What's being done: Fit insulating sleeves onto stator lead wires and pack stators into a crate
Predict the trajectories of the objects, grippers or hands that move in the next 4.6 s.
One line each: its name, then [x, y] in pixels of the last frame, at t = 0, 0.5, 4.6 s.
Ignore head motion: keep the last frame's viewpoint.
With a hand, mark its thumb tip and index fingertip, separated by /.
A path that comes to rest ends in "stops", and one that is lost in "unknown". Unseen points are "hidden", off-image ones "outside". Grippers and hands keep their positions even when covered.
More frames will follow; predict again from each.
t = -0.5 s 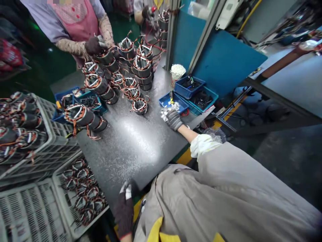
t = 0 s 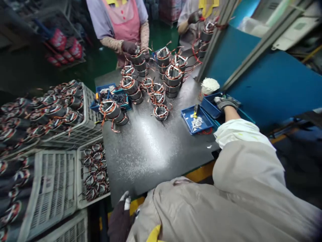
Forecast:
left hand: [125, 201]/[128, 194] [124, 198]/[126, 189] [91, 171]/[91, 173]

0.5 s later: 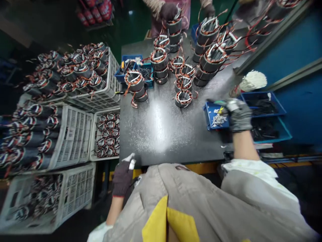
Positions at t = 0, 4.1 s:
left hand: [131, 163]/[134, 157] [102, 135]/[101, 137]

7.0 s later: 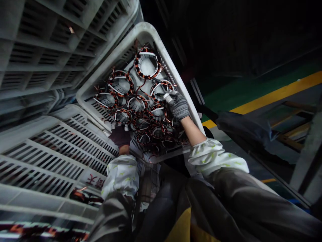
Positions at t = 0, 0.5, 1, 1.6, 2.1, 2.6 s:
dark marker pen: [162, 98] [142, 109] [141, 109] [127, 121] [124, 119] [150, 126]
left hand: [126, 126]/[123, 126] [127, 126]/[126, 126] [129, 126]/[128, 124] [128, 128]/[130, 125] stops
right hand: [165, 93]/[166, 94] [140, 107]/[143, 106] [138, 106]/[142, 106] [127, 120]/[127, 117] [123, 118]/[125, 115] [149, 123]/[153, 122]

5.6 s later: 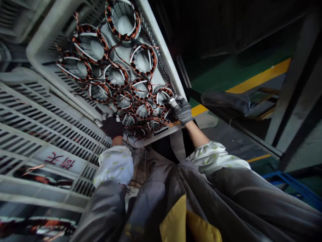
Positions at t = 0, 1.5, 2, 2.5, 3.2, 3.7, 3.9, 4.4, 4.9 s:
dark marker pen: [167, 101] [146, 115] [149, 115] [133, 125] [150, 135] [147, 131] [145, 135] [145, 136] [164, 128]
right hand: [171, 98]/[171, 100] [143, 116]/[144, 112] [146, 112]/[147, 111] [129, 126]/[131, 120] [146, 130]/[149, 129] [146, 131]/[147, 129] [144, 136]/[145, 132] [143, 138]/[145, 133] [164, 125]/[164, 124]

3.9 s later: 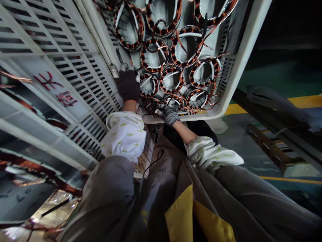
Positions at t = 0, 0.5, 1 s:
dark marker pen: [155, 111] [155, 111] [181, 110]
right hand: [154, 111]/[156, 108] [152, 113]/[156, 108] [183, 107]/[183, 106]

